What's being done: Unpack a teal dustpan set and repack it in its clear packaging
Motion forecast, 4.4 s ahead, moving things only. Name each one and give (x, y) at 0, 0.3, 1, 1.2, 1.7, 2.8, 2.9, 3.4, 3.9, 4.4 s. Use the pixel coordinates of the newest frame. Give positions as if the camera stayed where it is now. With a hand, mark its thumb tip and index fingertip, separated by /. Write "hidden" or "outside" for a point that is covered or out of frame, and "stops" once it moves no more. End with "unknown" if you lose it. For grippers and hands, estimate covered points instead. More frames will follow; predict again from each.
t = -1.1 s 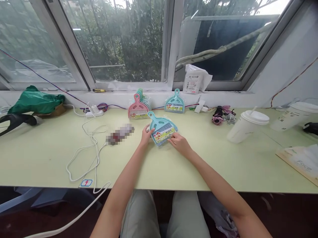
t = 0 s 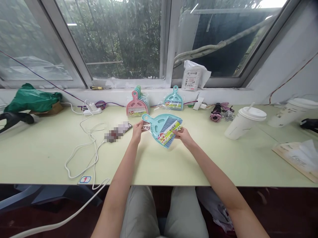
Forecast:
teal dustpan: (164, 128) (162, 137) (172, 127) (169, 127) (157, 129) (164, 138) (162, 135) (154, 136) (173, 141) (176, 140)
small teal brush with blue bristles: (165, 129) (163, 137) (173, 128) (170, 127) (157, 130) (171, 139) (184, 132) (186, 137) (177, 140) (177, 142)
colorful paper label card: (169, 133) (169, 139) (177, 129) (173, 131) (214, 129) (220, 134) stops
clear plastic packaging bag: (153, 127) (148, 126) (91, 137) (92, 140) stops
left hand: (144, 119)/(148, 122) (149, 124)/(149, 120) (120, 119)/(104, 116) (153, 123)/(155, 121) (148, 123)/(149, 125) (161, 127)/(164, 125) (154, 126)/(157, 126) (146, 128)/(146, 131) (163, 135)/(163, 139) (161, 136)/(166, 135)
right hand: (172, 131)/(173, 128) (171, 137)/(171, 132) (180, 129)/(182, 128) (176, 129)/(178, 128) (214, 121)/(203, 127) (174, 125)/(173, 130) (185, 121)/(181, 126) (186, 131)/(188, 131) (174, 134)/(175, 133) (169, 137)/(171, 137)

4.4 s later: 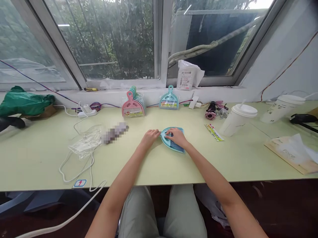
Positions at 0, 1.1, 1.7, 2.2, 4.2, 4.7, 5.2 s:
teal dustpan: (172, 139) (150, 125) (149, 126) (149, 126) (150, 124) (150, 123) (155, 125)
small teal brush with blue bristles: (173, 141) (151, 126) (150, 127) (150, 127) (151, 124) (150, 123) (156, 125)
colorful paper label card: (214, 132) (214, 132) (194, 129) (179, 130) (153, 125) (152, 123) (159, 126)
left hand: (157, 136)/(162, 135) (147, 127)/(146, 124) (146, 127)/(145, 125) (146, 127)/(144, 125) (150, 130)/(147, 125) (149, 129)/(147, 124) unknown
right hand: (165, 136)/(167, 136) (190, 129)/(192, 126) (189, 128)/(188, 126) (177, 130)/(175, 126) unknown

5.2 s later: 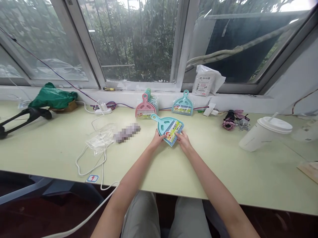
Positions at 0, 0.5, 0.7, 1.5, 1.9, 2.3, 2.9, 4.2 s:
clear plastic packaging bag: (101, 139) (101, 139) (105, 137) (138, 131) (145, 129) (146, 128) (157, 122) (165, 118)
right hand: (175, 132)/(177, 129) (179, 132)/(181, 130) (178, 133)/(180, 130) (181, 133)/(183, 130) (180, 133)/(182, 130) (176, 136)/(178, 132) (174, 134)/(175, 132) (177, 131)/(176, 129)

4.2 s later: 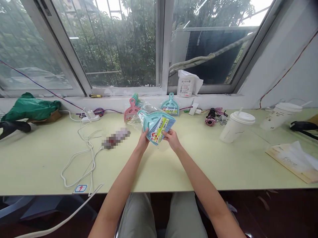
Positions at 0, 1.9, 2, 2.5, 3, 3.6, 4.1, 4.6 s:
teal dustpan: (158, 126) (169, 123) (166, 124) (158, 125) (155, 129) (161, 128) (158, 126) (135, 117)
small teal brush with blue bristles: (158, 126) (169, 123) (166, 124) (158, 125) (155, 130) (161, 128) (158, 127) (135, 118)
colorful paper label card: (160, 130) (171, 128) (168, 129) (160, 129) (156, 132) (161, 131) (157, 132) (135, 122)
clear plastic packaging bag: (150, 120) (168, 124) (165, 126) (156, 126) (154, 130) (160, 128) (157, 127) (133, 117)
left hand: (149, 128)/(151, 126) (161, 132)/(155, 126) (160, 131)/(156, 126) (155, 132)/(152, 129) (151, 135)/(151, 132) (156, 139)/(153, 127) (148, 132)/(142, 125) (136, 131)/(129, 125)
right hand: (163, 131)/(163, 130) (172, 128)/(174, 127) (170, 129)/(172, 127) (166, 130)/(165, 132) (168, 131)/(166, 132) (170, 134)/(172, 130) (165, 134)/(170, 130) (144, 123)/(146, 120)

